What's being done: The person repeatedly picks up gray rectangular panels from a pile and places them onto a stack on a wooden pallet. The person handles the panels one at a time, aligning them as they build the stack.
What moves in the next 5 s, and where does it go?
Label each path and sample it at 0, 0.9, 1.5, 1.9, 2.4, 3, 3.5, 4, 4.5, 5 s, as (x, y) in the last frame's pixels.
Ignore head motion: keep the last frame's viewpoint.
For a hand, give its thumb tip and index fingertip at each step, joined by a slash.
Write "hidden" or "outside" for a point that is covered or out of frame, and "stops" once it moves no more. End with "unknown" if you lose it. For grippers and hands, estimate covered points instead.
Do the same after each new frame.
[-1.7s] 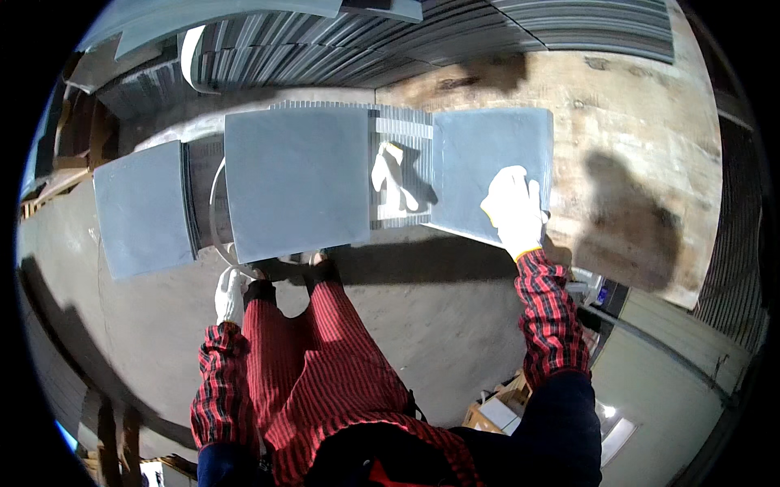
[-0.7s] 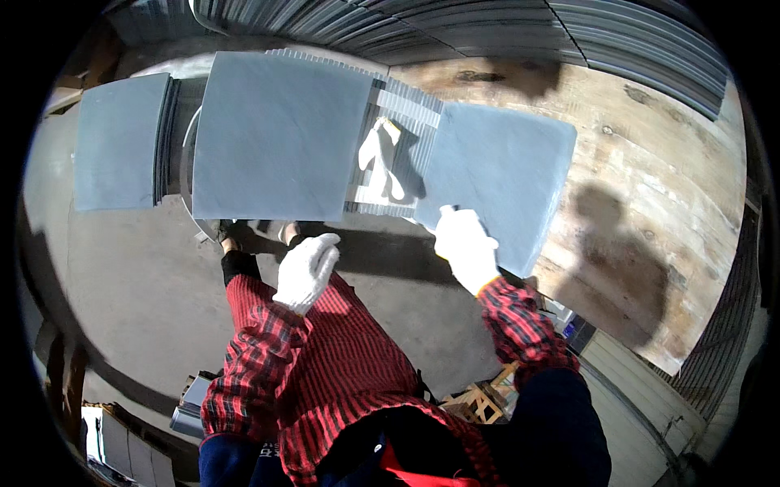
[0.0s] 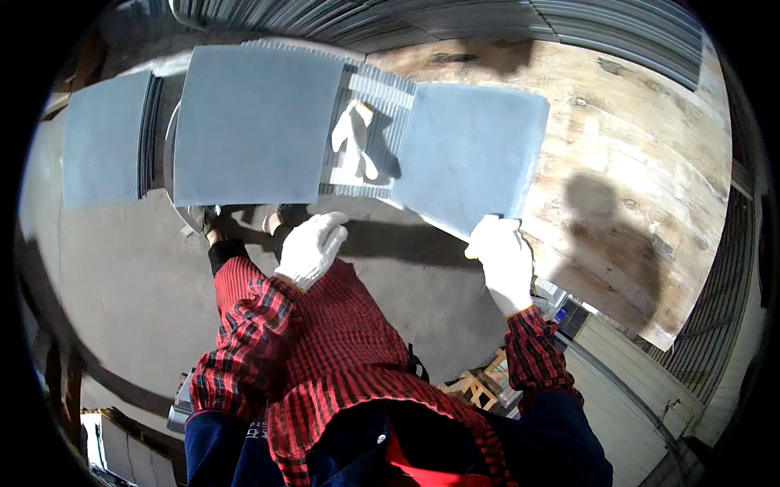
gray square stone panel: (470, 156) (464, 154) (463, 156) (464, 155) (459, 161) (444, 156) (459, 160) (350, 186) (250, 128) (255, 125)
loose white work glove with yellow cuff: (490, 234) (507, 197) (508, 196) (507, 194) (519, 201) (500, 179) (508, 182) stops
left hand: (341, 231)/(341, 219) (536, 132)/(528, 92) (528, 126)/(521, 86) (530, 126)/(522, 87) (522, 121)/(512, 79) (493, 99)/(468, 64) (415, 179)/(401, 172) (256, 193)/(260, 193) (173, 138)/(177, 137) (186, 147)/(175, 131)
right hand: (484, 241)/(486, 238) (508, 212)/(515, 196) (517, 206)/(522, 194) (516, 202)/(522, 190) (538, 206)/(541, 193) (506, 206)/(525, 186) (480, 184)/(494, 163) (422, 235)/(421, 212) (319, 148)/(318, 150) (332, 142)/(327, 148)

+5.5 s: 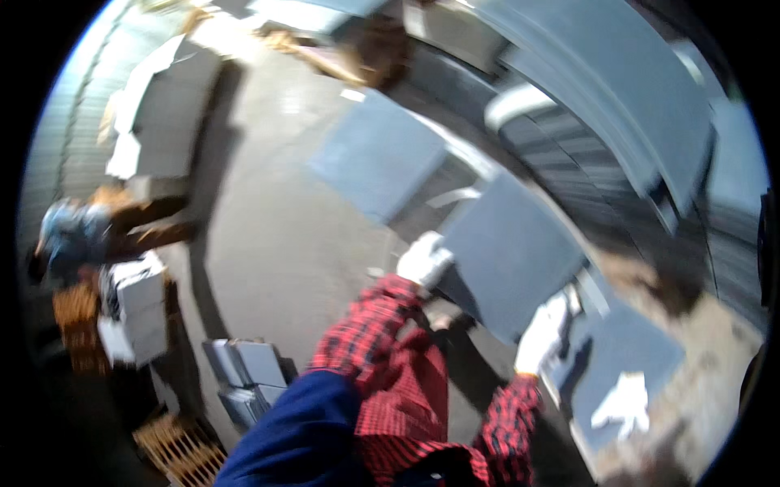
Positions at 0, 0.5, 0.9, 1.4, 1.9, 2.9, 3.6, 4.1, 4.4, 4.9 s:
loose white work glove with yellow cuff: (625, 404) (625, 404) (625, 404) (624, 398) (697, 386) (556, 372) (579, 343) (651, 328) (596, 397) (605, 426)
left hand: (449, 254)/(441, 243) (447, 260)/(439, 256) (422, 270)/(427, 277) (427, 324)/(428, 314) (467, 346)/(469, 337) (453, 354)/(451, 346) (453, 361)/(451, 352) (444, 343)/(444, 335) (451, 339)/(452, 330) (480, 350)/(480, 341)
right hand: (540, 306)/(560, 296) (492, 187)/(509, 167) (441, 328)/(442, 315) (600, 421)/(625, 420) (700, 417)/(708, 390) (552, 379)/(555, 368) (573, 348)/(576, 341) (642, 336)/(644, 333) (595, 402)/(596, 398) (603, 431)/(606, 426)

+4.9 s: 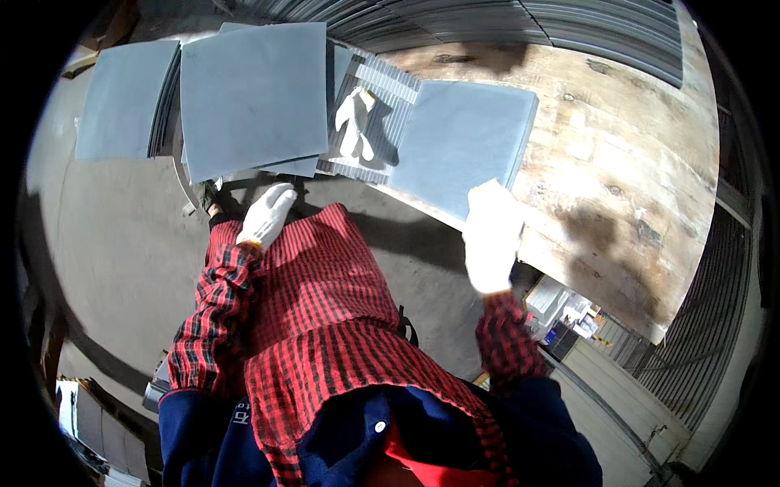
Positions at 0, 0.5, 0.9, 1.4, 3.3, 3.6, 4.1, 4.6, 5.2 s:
gray square stone panel: (466, 145) (466, 145) (463, 142) (454, 134) (277, 119) (264, 103) (264, 101) (260, 99) (252, 96)
loose white work glove with yellow cuff: (490, 202) (482, 264) (516, 216) (549, 186) hidden (386, 125) stops
left hand: (290, 194)/(290, 187) (511, 206)/(503, 168) (498, 196)/(497, 157) (476, 188)/(473, 147) (197, 145)/(204, 144) (186, 127)/(189, 125) (187, 178)/(192, 170) (183, 176)/(187, 168) (184, 180)/(185, 168)
right hand: (486, 202)/(486, 196) (480, 269)/(491, 259) (519, 231)/(526, 222) (543, 199)/(547, 190) (352, 110)/(347, 116) (338, 99)/(336, 107) (341, 99)/(341, 106) (328, 93)/(334, 100) (411, 141)/(425, 130)

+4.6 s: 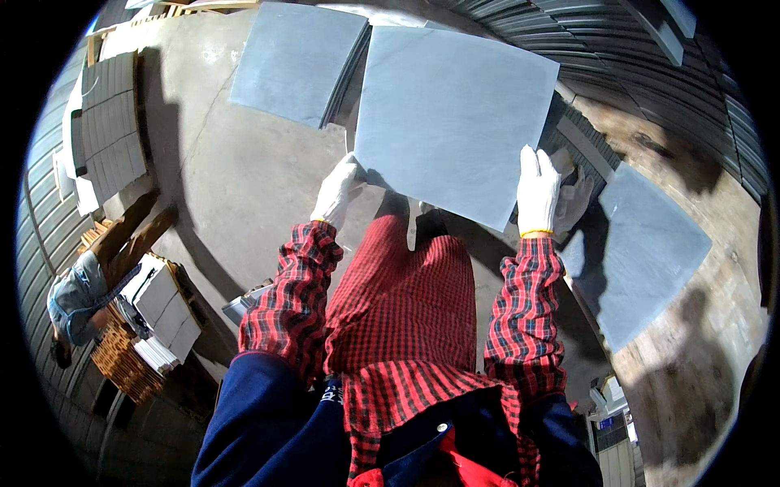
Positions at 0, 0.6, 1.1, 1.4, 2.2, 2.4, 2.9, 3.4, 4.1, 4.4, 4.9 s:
loose white work glove with yellow cuff: (575, 197) (575, 197) (575, 197) (575, 197) (665, 251) (653, 269) (613, 258) (626, 166) (575, 277) (629, 321) (590, 361)
loose white work glove with yellow cuff: (562, 170) (562, 170) (562, 170) (562, 170) (637, 259) (612, 295) (582, 284) (609, 177) (554, 298) (603, 338) (572, 377)
left hand: (351, 166)/(357, 154) (351, 167)/(354, 154) (349, 157)/(356, 151) (356, 163)/(356, 155) (352, 182)/(343, 171) (350, 181)/(343, 172) (347, 192)/(343, 183) (350, 203)/(346, 193) (377, 194)/(380, 181) (376, 187)/(378, 175) (605, 286)/(608, 242)
right hand: (527, 146)/(528, 151) (589, 236)/(605, 225) (622, 303)/(648, 289) (608, 262)/(640, 238) (644, 246)/(653, 239) (610, 289)/(614, 278) (606, 253)/(608, 248) (610, 181)/(618, 173) (563, 280)/(567, 270) (605, 331)/(600, 336) (580, 371)/(586, 359)

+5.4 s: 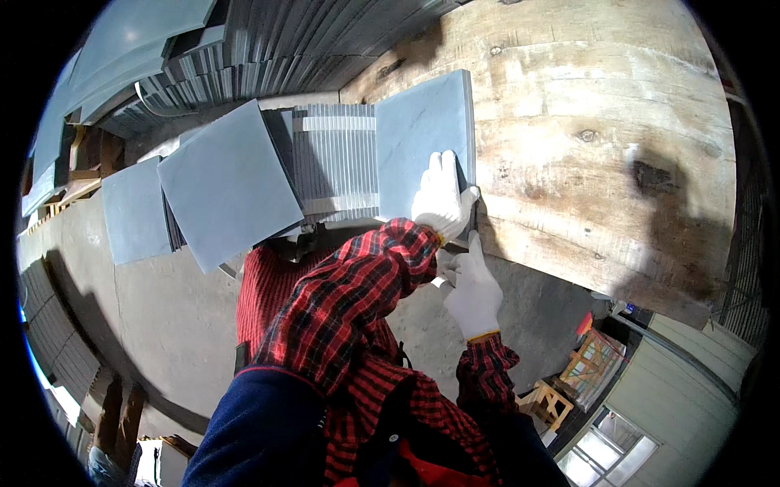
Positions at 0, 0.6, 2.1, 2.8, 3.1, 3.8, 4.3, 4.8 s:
gray square stone panel with dark vein: (424, 156) (414, 155) (351, 197) (253, 182) (251, 181) (238, 190) (223, 193) (223, 193)
loose white work glove with yellow cuff: (453, 261) (454, 260) (431, 225) (317, 180) (312, 181) (321, 197) (410, 157) (386, 95)
loose white work glove with yellow cuff: (445, 282) (446, 273) (445, 278) (318, 206) (313, 207) (315, 225) (416, 224) (389, 148)
left hand: (474, 191)/(445, 154) (450, 190)/(425, 155) (272, 226)/(283, 222) (198, 218)/(208, 219) (209, 220)/(200, 220) (218, 199)/(199, 171) (201, 182)/(181, 166) unknown
right hand: (443, 279)/(455, 270) (461, 272)/(471, 240) (425, 235)/(426, 222) (316, 175)/(327, 178) (312, 175)/(321, 180) (318, 209)/(320, 193) (426, 204)/(425, 170) (392, 119)/(388, 98)

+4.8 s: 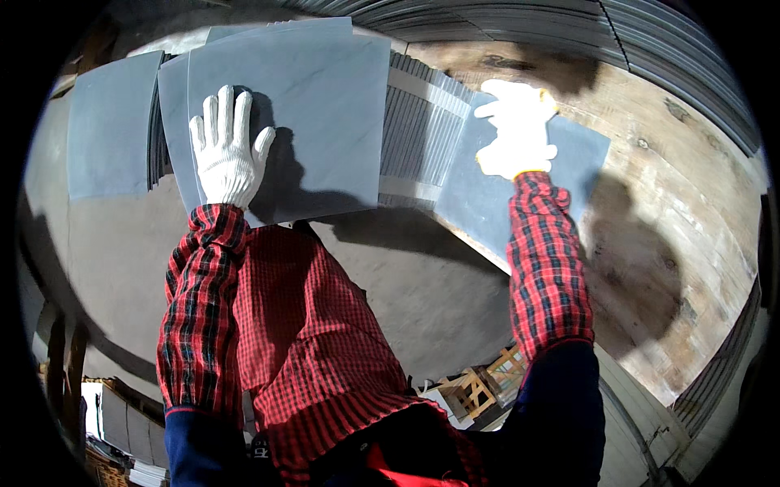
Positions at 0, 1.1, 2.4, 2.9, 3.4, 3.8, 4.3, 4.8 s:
gray square stone panel: (522, 185) (522, 185) (522, 185) (522, 185) (522, 185) (543, 152) (512, 135) (505, 143)
loose white work glove with yellow cuff: (514, 103) (459, 180) (521, 290) (465, 151) (453, 85) stops
loose white work glove with yellow cuff: (497, 157) (452, 217) (506, 311) (433, 164) (439, 135) stops
right hand: (505, 127)/(509, 105) (450, 183)/(449, 179) (513, 309)/(515, 304) (441, 172)/(446, 169) (505, 155)/(539, 150) (496, 144)/(518, 144) (490, 131)/(493, 133) (503, 138)/(502, 140)

